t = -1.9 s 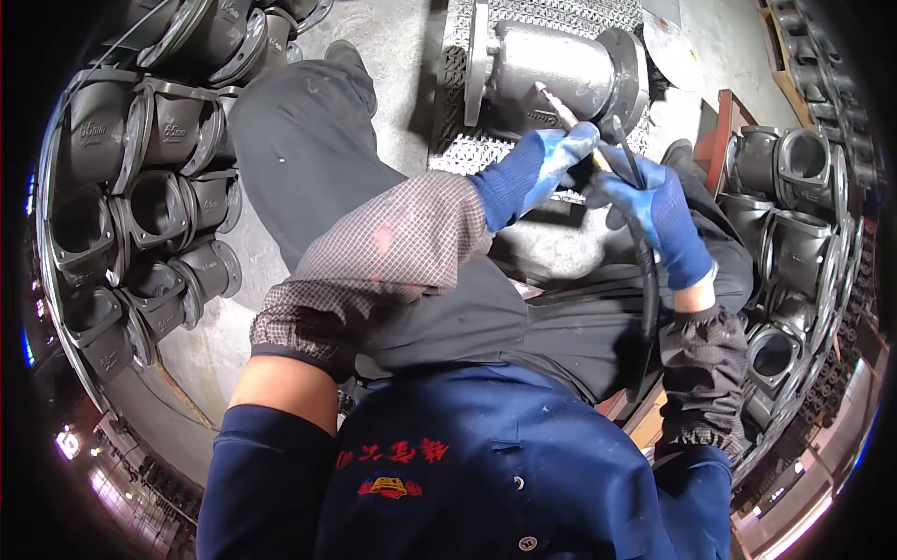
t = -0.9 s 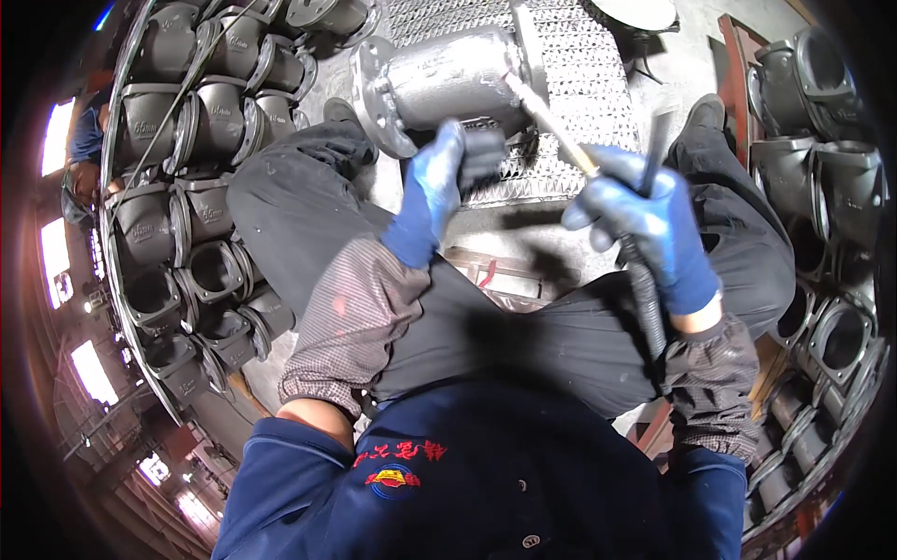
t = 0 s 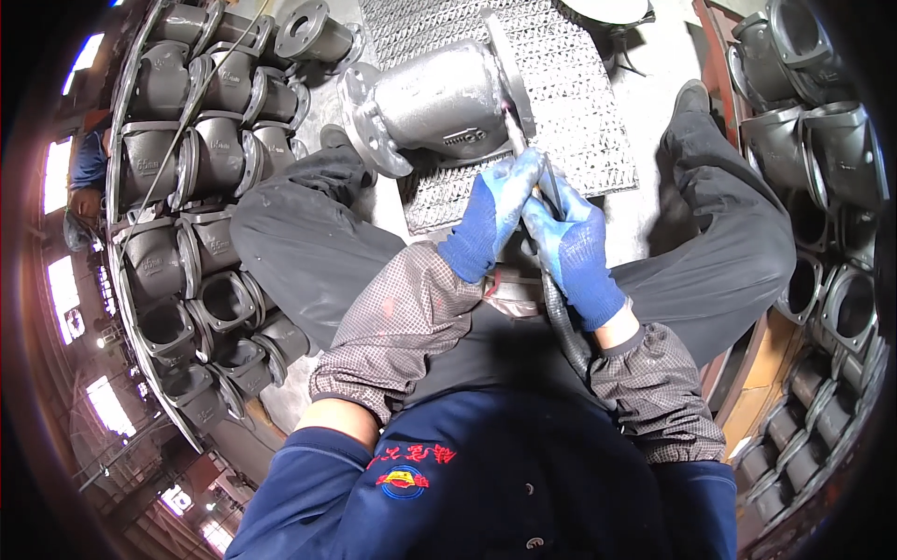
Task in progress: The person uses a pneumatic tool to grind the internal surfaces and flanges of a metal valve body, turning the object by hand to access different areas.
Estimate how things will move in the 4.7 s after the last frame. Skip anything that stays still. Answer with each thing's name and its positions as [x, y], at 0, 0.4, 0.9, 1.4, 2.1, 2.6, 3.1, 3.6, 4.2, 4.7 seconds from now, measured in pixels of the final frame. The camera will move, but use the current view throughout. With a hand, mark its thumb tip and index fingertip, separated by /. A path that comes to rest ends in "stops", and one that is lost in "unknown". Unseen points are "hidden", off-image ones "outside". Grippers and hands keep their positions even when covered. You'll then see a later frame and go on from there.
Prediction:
flanged metal valve body: [440, 102] [440, 102] [448, 99] [445, 122] [430, 106] [410, 112] [408, 109] [421, 107] [454, 93] [471, 86]
pneumatic grinder with hose: [530, 175] [546, 185] [560, 110] [572, 103] [563, 64] [507, 145] [501, 133] [506, 169] [629, 78] [632, 65]
thin flat metal scraper: [551, 185] [613, 202] [579, 56] [572, 117] [617, 50] [523, 135] [520, 114] [546, 144] [679, 90] [680, 75]
left hand: [532, 153]/[555, 171] [474, 154]/[498, 160] [360, 107]/[381, 102] [361, 115]/[356, 77] [327, 64]/[344, 54] [312, 80]/[329, 68] [312, 78]/[327, 65] [317, 76]/[333, 60] [375, 67]/[347, 24] [389, 44]/[402, 21]
right hand: [525, 198]/[527, 173] [561, 208]/[551, 177] [549, 74]/[545, 67] [547, 66]/[530, 69] [557, 72]/[548, 52] [511, 161]/[508, 136] [506, 145]/[494, 132] [527, 176]/[513, 161] [643, 81]/[619, 79] [629, 63]/[610, 56]

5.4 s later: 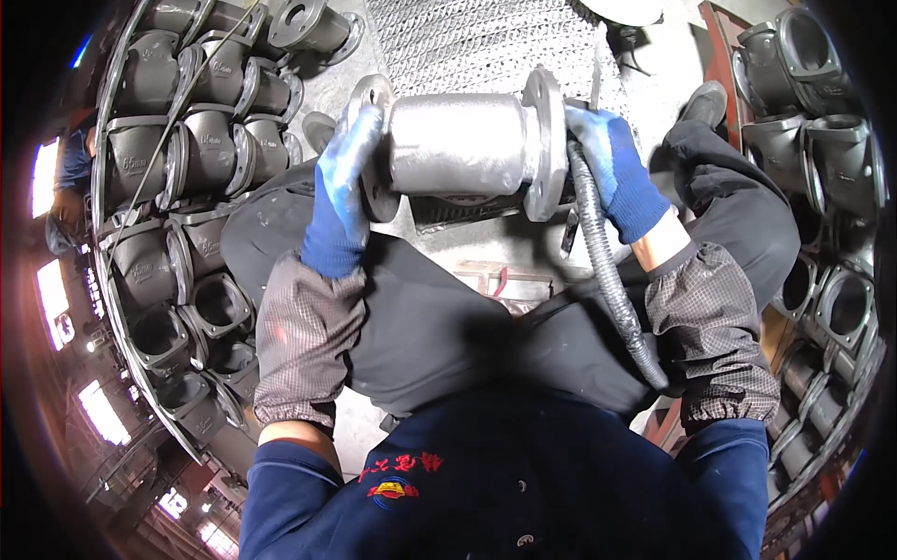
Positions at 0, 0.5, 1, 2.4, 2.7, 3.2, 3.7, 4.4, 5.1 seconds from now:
pneumatic grinder with hose: [575, 147] [563, 85] [470, 201] [541, 290] [594, 298] [593, 324] [541, 258] [524, 247] [525, 246]
thin flat metal scraper: [591, 126] [585, 53] [530, 193] [628, 145] [617, 175] [586, 139] [552, 209] [549, 200] [549, 202]
left hand: [374, 140]/[357, 92] [349, 126]/[370, 109] [435, 205]/[468, 163] [508, 271]/[520, 289] [572, 261]/[578, 254] [580, 299]/[600, 325] [507, 245]/[527, 239] [493, 249]/[512, 237] [491, 245]/[513, 236]
right hand: [559, 112]/[552, 116] [554, 60]/[552, 61] [496, 214]/[465, 210] [595, 140]/[560, 167] [606, 114]/[546, 146] [593, 162]/[594, 104] [551, 194]/[553, 153] [540, 182]/[539, 143] [544, 179]/[542, 145]

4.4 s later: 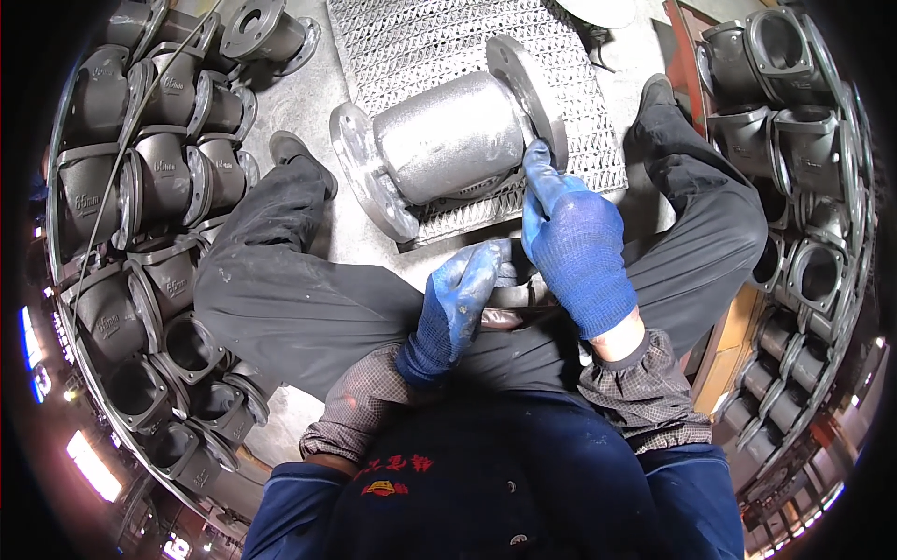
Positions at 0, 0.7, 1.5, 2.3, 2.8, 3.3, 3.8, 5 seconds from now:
thin flat metal scraper: [547, 210] [548, 212] [552, 203] [548, 203] [560, 201] [572, 255] [658, 165] [609, 135]
left hand: [496, 265]/[508, 249] [492, 261]/[509, 248] [501, 281]/[511, 249] [512, 305]/[499, 246] [512, 308]/[504, 249] [493, 272]/[490, 237] [516, 132]/[484, 69] [517, 250]/[507, 230]
right hand: [537, 193]/[534, 152] [542, 189]/[539, 155] [555, 184]/[545, 142] [555, 185]/[540, 135] [568, 182]/[540, 141] [553, 180]/[543, 136] [646, 87]/[638, 29] [605, 77]/[592, 50]

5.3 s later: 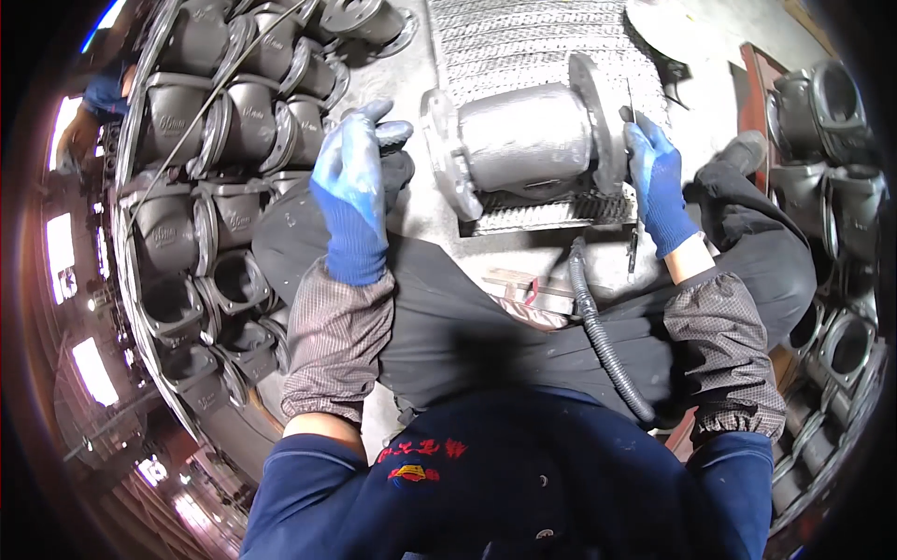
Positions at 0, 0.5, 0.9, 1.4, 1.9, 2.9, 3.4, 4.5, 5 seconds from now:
flanged metal valve body: [524, 140] [524, 154] [522, 160] [518, 156] [515, 157] [535, 123] [544, 95] [559, 133] [483, 165]
thin flat metal scraper: [635, 175] [623, 189] [629, 193] [628, 178] [646, 164] [647, 160] [681, 161] [657, 134] [565, 83]
left hand: [384, 128]/[406, 120] [428, 146]/[432, 113] [449, 131]/[427, 81] [429, 113]/[427, 72] [438, 106]/[441, 67] [474, 61]/[452, 45] [513, 18]/[495, 10] [469, 79]/[474, 69] [404, 106]/[437, 91]
right hand: [627, 126]/[627, 113] [627, 112]/[612, 103] [610, 109]/[599, 91] [626, 87]/[599, 86] [650, 100]/[627, 91] [656, 98]/[633, 84] [696, 105]/[671, 93] [647, 79]/[630, 87] [538, 101]/[532, 87]

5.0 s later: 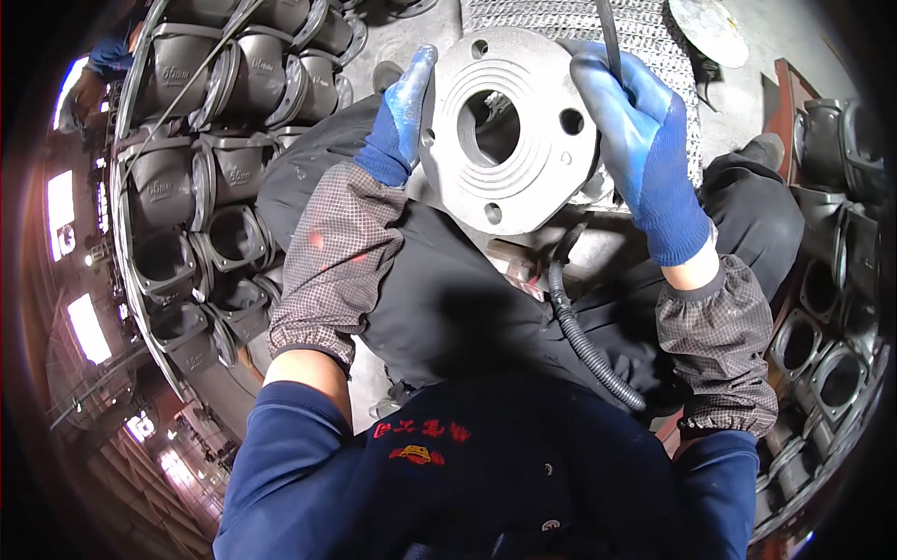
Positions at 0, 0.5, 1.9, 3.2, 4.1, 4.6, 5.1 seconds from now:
flanged metal valve body: [510, 132] [557, 150] [570, 142] [797, 296] [815, 350] [816, 360] [829, 359]
thin flat metal scraper: [612, 59] [674, 125] [713, 153] hidden [833, 314] [808, 343] [782, 370]
left hand: [431, 61]/[467, 51] [495, 101]/[494, 57] [394, 109]/[408, 104] [743, 177]/[727, 166] [782, 285]/[773, 294] [796, 299]/[782, 299] [795, 297]/[781, 301]
right hand: [583, 72]/[575, 57] [651, 111]/[641, 89] [720, 196]/[725, 154] [801, 245]/[789, 234] [823, 327]/[822, 322] [831, 424]/[840, 415] [780, 352]/[774, 346]

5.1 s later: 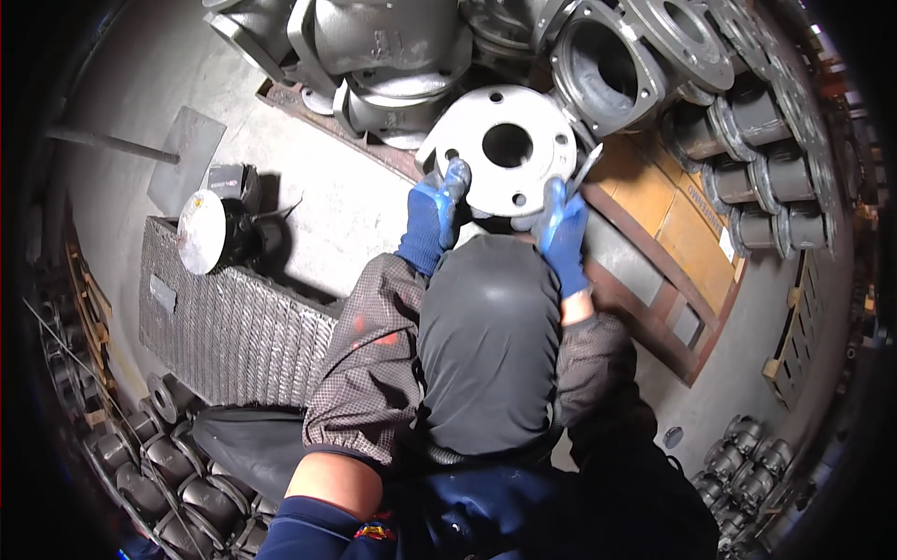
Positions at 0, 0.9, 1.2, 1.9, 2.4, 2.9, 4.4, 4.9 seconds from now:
flanged metal valve body: [502, 151] [482, 172] stops
thin flat metal scraper: [580, 175] [579, 175] [512, 191] [283, 265] [165, 319] [176, 364] [207, 416] [237, 403]
flanged metal valve body: [171, 399] [171, 399] [171, 399] [183, 370] [182, 373] [227, 413] [209, 452] [227, 427]
left hand: [470, 160]/[483, 174] [293, 302]/[315, 311] [214, 358]/[225, 361] [200, 370]/[197, 372] [203, 356]/[191, 354] [251, 414]/[224, 395] [179, 453]/[192, 449] [181, 394]/[195, 394]
right hand: [548, 182]/[545, 185] [556, 161]/[542, 166] [223, 230]/[244, 123] [161, 320]/[173, 324] [160, 339]/[173, 342] [157, 366]/[181, 367] [197, 426]/[201, 425] [228, 411]/[233, 413]

